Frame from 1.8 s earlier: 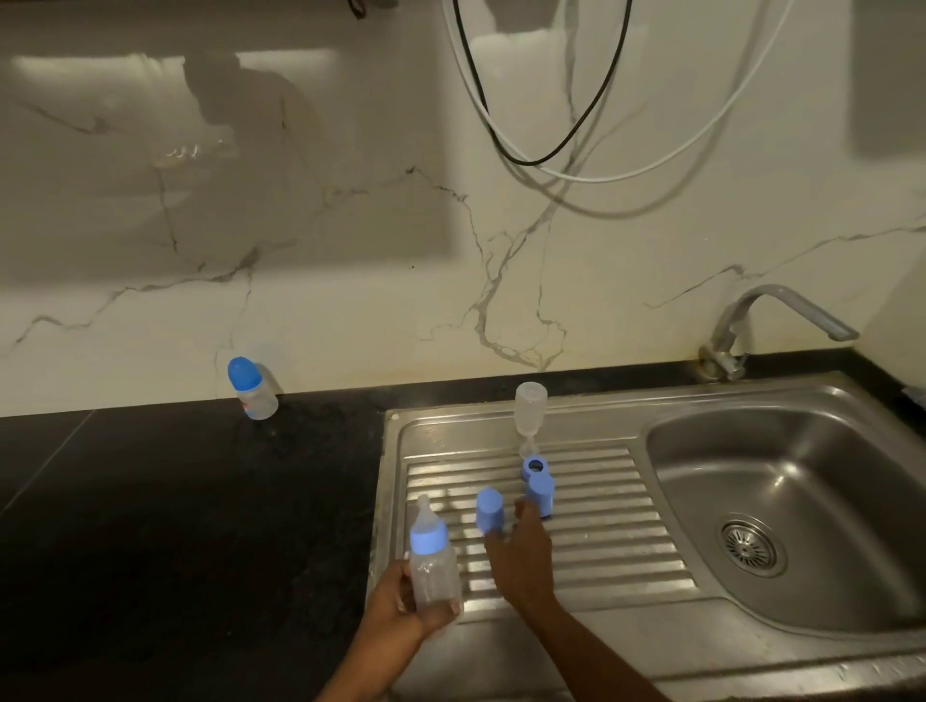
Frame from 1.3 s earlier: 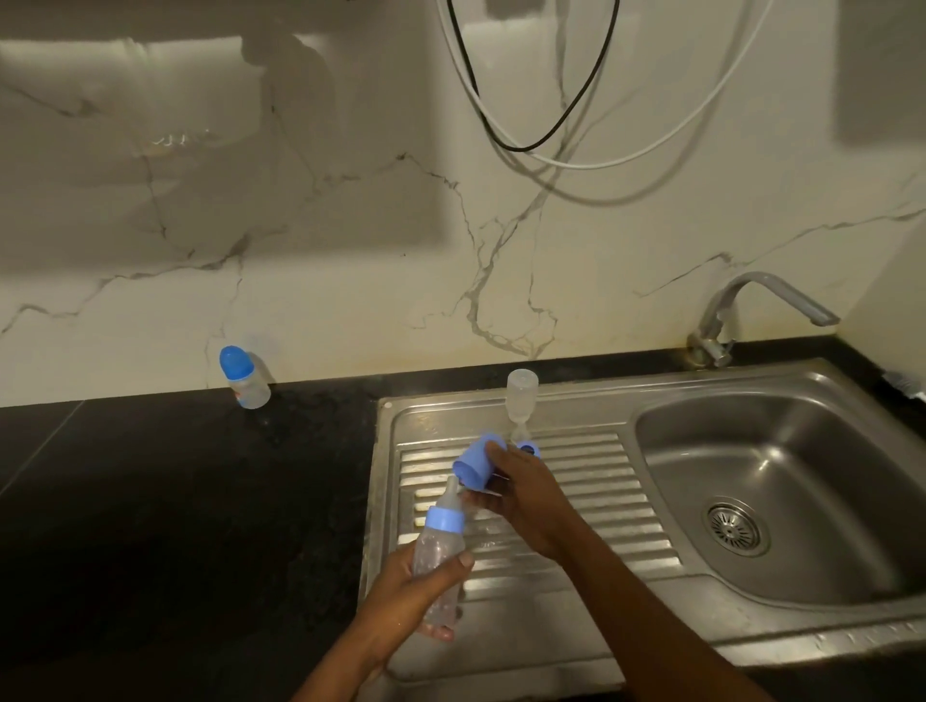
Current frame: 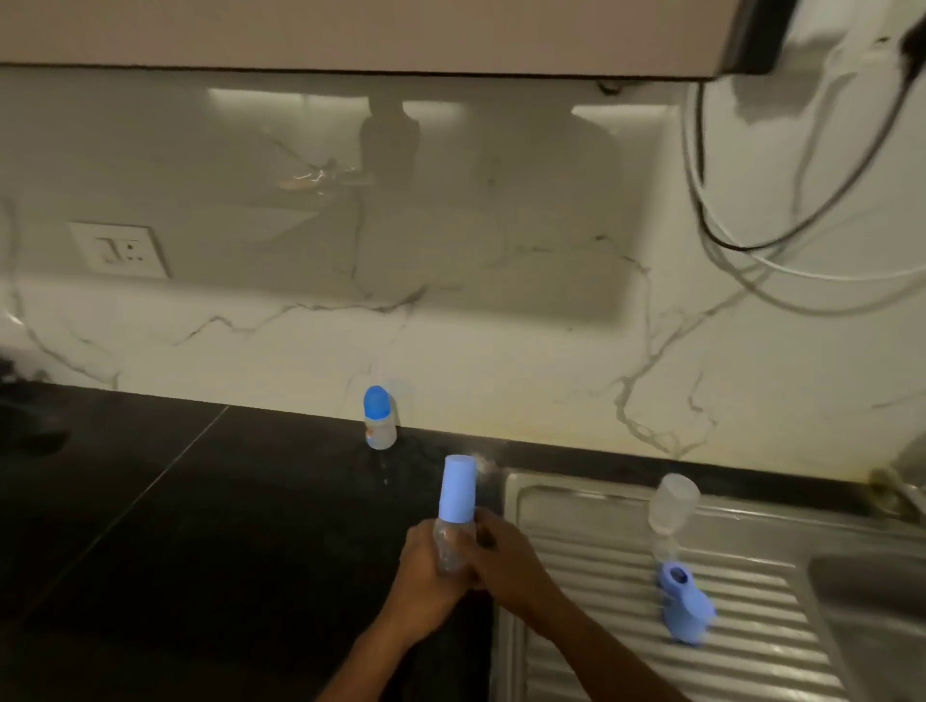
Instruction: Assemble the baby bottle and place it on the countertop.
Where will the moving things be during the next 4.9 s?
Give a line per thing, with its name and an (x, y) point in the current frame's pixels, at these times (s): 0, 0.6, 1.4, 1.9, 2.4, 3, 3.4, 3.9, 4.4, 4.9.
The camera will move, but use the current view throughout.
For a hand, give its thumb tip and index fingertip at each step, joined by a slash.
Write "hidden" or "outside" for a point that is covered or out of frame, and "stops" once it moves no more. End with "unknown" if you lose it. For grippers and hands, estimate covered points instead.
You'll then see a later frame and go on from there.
clear baby bottle with blue collar and teat: (454, 537) (420, 432) stops
light blue bottle cap: (459, 486) (420, 398) stops
blue screw collar ring: (676, 579) (676, 579) (676, 579) (676, 579) (670, 561) (661, 513) (673, 571) (705, 590) (849, 628) (896, 663)
clear silicone teat: (664, 549) (664, 549) (664, 549) (670, 545) (677, 542) (674, 530) (706, 547) (759, 574) (836, 613) (887, 648)
left hand: (483, 573)/(467, 538) (425, 434)/(425, 431) (531, 515)/(532, 497) (649, 571)/(671, 559) (677, 581)/(680, 556) (674, 524)/(662, 502) (677, 580)/(671, 556) (703, 581)/(701, 573) (809, 590)/(823, 606) (869, 634)/(890, 646)
right hand: (444, 534)/(449, 516) (414, 423)/(426, 410) (525, 488)/(522, 477) (662, 534)/(680, 548) (691, 536)/(689, 551) (680, 537)/(669, 532) (676, 583)/(703, 574) (693, 611)/(699, 554) (845, 655)/(882, 627) outside/(899, 638)

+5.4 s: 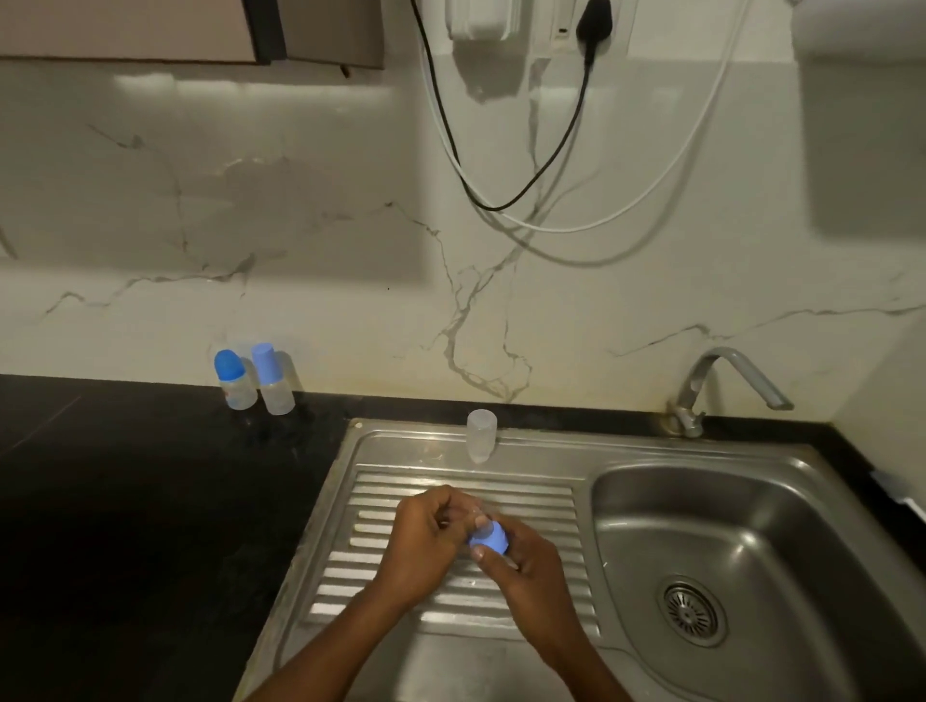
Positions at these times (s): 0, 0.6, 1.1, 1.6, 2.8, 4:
blue screw collar ring: (489, 540) (543, 509) (557, 442) (471, 458) (444, 508) (433, 541)
clear silicone teat: (482, 524) (550, 488) (575, 430) (480, 431) (449, 480) (440, 515)
clear baby bottle body: (480, 436) (494, 433) (508, 430) (457, 518) (432, 571) (429, 587)
left hand: (483, 516)/(479, 515) (483, 443)/(513, 407) (512, 439)/(503, 426) (460, 526)/(477, 521) (435, 594)/(445, 556) (477, 603)/(432, 574)
right hand: (476, 551)/(472, 525) (536, 508)/(534, 502) (565, 436)/(554, 428) (474, 446)/(456, 439) (432, 507)/(428, 494) (452, 531)/(453, 509)

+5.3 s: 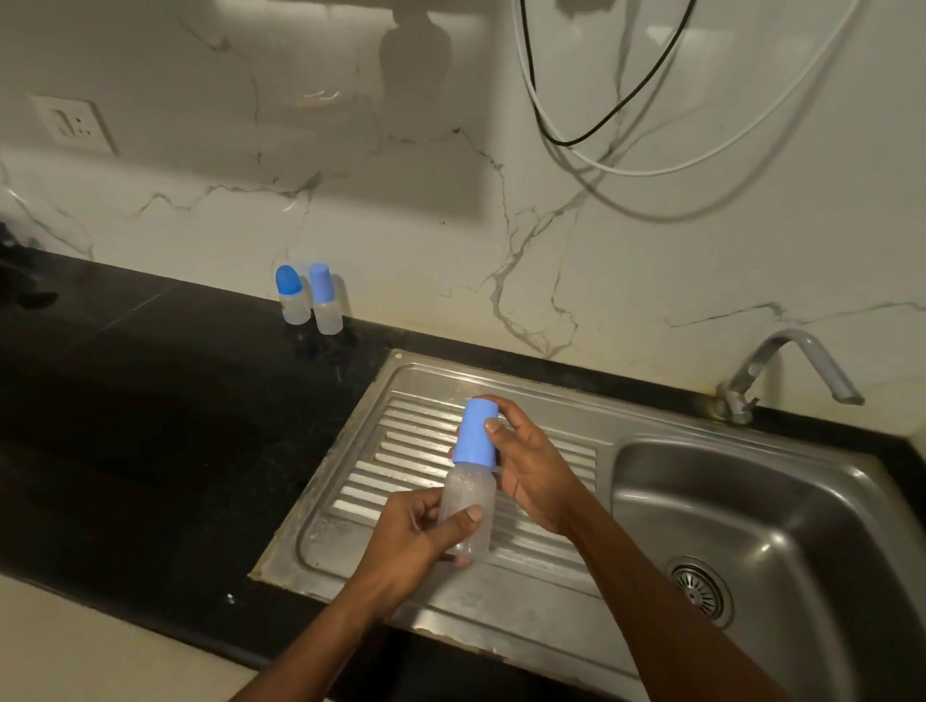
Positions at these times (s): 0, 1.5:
light blue bottle cap: (477, 431) (367, 294)
clear baby bottle body: (467, 511) (359, 322)
left hand: (474, 510)/(479, 513) (360, 355)/(364, 319)
right hand: (482, 424)/(473, 403) (357, 324)/(368, 311)

